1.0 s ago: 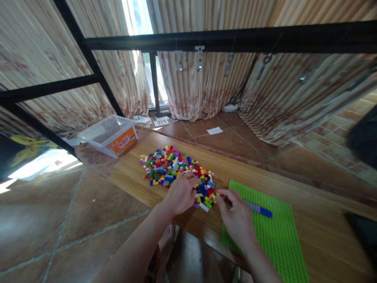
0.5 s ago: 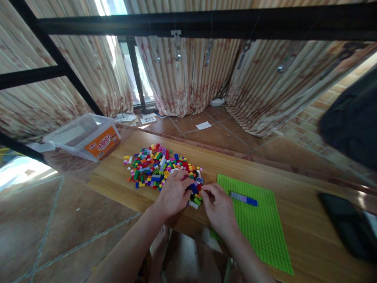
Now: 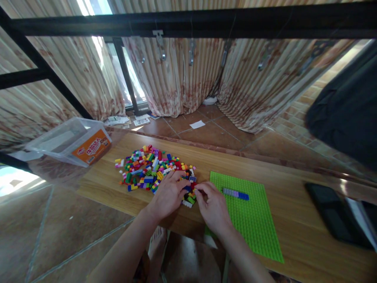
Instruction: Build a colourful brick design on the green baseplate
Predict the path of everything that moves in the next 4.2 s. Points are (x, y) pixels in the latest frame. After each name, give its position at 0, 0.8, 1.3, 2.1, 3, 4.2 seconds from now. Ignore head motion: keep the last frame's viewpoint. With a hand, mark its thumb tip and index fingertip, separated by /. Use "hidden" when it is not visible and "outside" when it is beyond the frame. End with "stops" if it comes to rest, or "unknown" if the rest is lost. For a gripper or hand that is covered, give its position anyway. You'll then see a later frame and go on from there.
dark blue square brick: (188, 189) (214, 192) (232, 196) (225, 197) hidden (225, 197)
left hand: (185, 190)/(191, 187) (213, 190)/(214, 191) (215, 196)/(220, 191) (219, 202)/(227, 196) (221, 204)/(224, 199) (218, 202)/(226, 186)
right hand: (197, 190)/(192, 191) (213, 197)/(211, 186) (231, 202)/(230, 192) (226, 202)/(225, 190) (229, 201)/(226, 198) (242, 194)/(237, 189)

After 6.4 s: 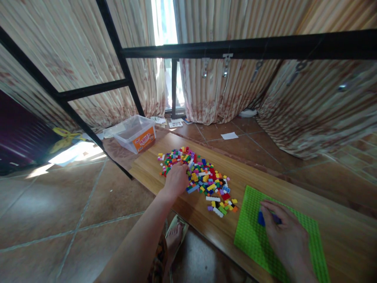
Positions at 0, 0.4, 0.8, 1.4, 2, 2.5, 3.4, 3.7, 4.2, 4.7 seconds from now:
lime green brick: hidden hidden (239, 197) hidden hidden (251, 214) (280, 231) (268, 228) (262, 226) (263, 226)
small lilac brick: hidden hidden (244, 200) (245, 209) (228, 201) hidden hidden hidden hidden hidden
left hand: (185, 174)/(189, 172) (189, 172)/(191, 174) (236, 194)/(236, 194) (253, 207)/(245, 211) (225, 182)/(224, 182) (226, 198)/(232, 181) (244, 215)/(255, 202) (250, 222)/(259, 209) (258, 228)/(266, 211) (257, 229)/(264, 214)
right hand: (264, 209)/(261, 205) (269, 210)/(264, 206) (250, 214)/(252, 202) (242, 211)/(240, 208) (229, 203)/(226, 198) (239, 202)/(233, 194) (279, 237)/(278, 230) (268, 233)/(265, 225) (265, 233)/(265, 223) (271, 232)/(265, 231)

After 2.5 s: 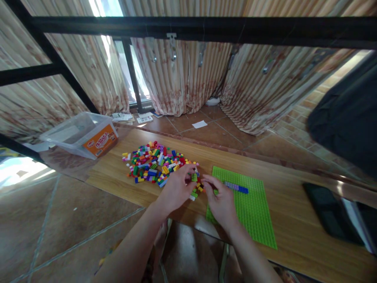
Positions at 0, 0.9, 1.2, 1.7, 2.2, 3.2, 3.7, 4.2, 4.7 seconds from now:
lime green brick: (216, 192) (239, 198) (230, 199) (227, 199) stops
left hand: (195, 183)/(198, 166) (211, 194)/(218, 180) (217, 198)/(223, 185) (223, 201)/(228, 185) (222, 202)/(227, 188) (222, 203)/(227, 190) (214, 193)/(220, 181) (217, 191)/(222, 179) (220, 196)/(226, 180)
right hand: (205, 184)/(200, 178) (238, 203)/(238, 197) (230, 203)/(228, 197) (229, 203)/(229, 195) (233, 201)/(229, 202) (233, 199)/(229, 201) (272, 190)/(266, 192) (274, 187)/(266, 186) (266, 188)/(259, 185)

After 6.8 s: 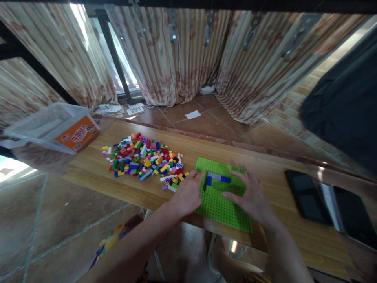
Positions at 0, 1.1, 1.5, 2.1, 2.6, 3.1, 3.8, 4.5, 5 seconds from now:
left hand: (196, 189)/(206, 176) (204, 185)/(208, 181) (205, 185)/(208, 180) (203, 184)/(207, 184) (202, 183)/(208, 184) (209, 192)/(207, 182) (212, 194)/(206, 186) (200, 184)/(208, 176) (159, 156)/(163, 152)
right hand: (222, 191)/(230, 173) (211, 186)/(214, 177) (211, 186)/(215, 178) (209, 186)/(215, 181) (216, 181)/(217, 180) (226, 177)/(224, 179) (231, 178)/(226, 178) (238, 177)/(234, 175) (192, 186)/(189, 181)

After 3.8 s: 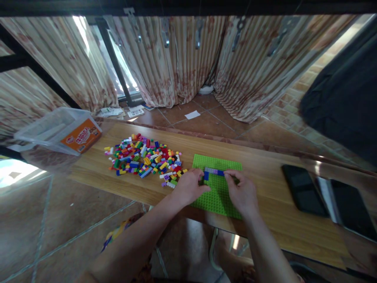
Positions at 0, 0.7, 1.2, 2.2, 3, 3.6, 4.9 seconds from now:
long yellow brick: hidden hidden hidden hidden (155, 165) (158, 163) (213, 184)
left hand: (209, 190)/(204, 182) (197, 180)/(205, 173) (157, 155)/(161, 151) (144, 165)/(149, 160) (151, 167)/(152, 164) (157, 167)/(154, 169) (201, 180)/(205, 181)
right hand: (227, 174)/(223, 174) (234, 173)/(230, 171) (189, 182)/(186, 178) (173, 182)/(172, 179) (179, 180)/(176, 179) (180, 179)/(177, 177) (214, 186)/(213, 185)

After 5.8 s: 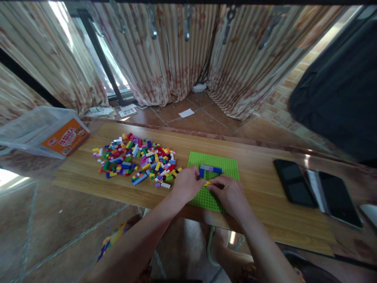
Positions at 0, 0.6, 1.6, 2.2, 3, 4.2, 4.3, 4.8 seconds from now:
long light blue brick: (140, 179) (140, 179) (140, 179) (140, 179) hidden (177, 166) (176, 166) (166, 160)
left hand: (204, 181)/(199, 179) (203, 180)/(199, 177) (209, 184)/(199, 176) (178, 167)/(179, 164) (138, 182)/(140, 174) (179, 171)/(182, 173) (179, 170)/(181, 172) (169, 163)/(172, 165)
right hand: (209, 185)/(208, 185) (209, 186)/(207, 185) (218, 174)/(215, 175) (216, 175)/(216, 175) (208, 176)/(209, 175) (175, 173)/(178, 172) (175, 172)/(178, 171) (169, 161)/(168, 164)

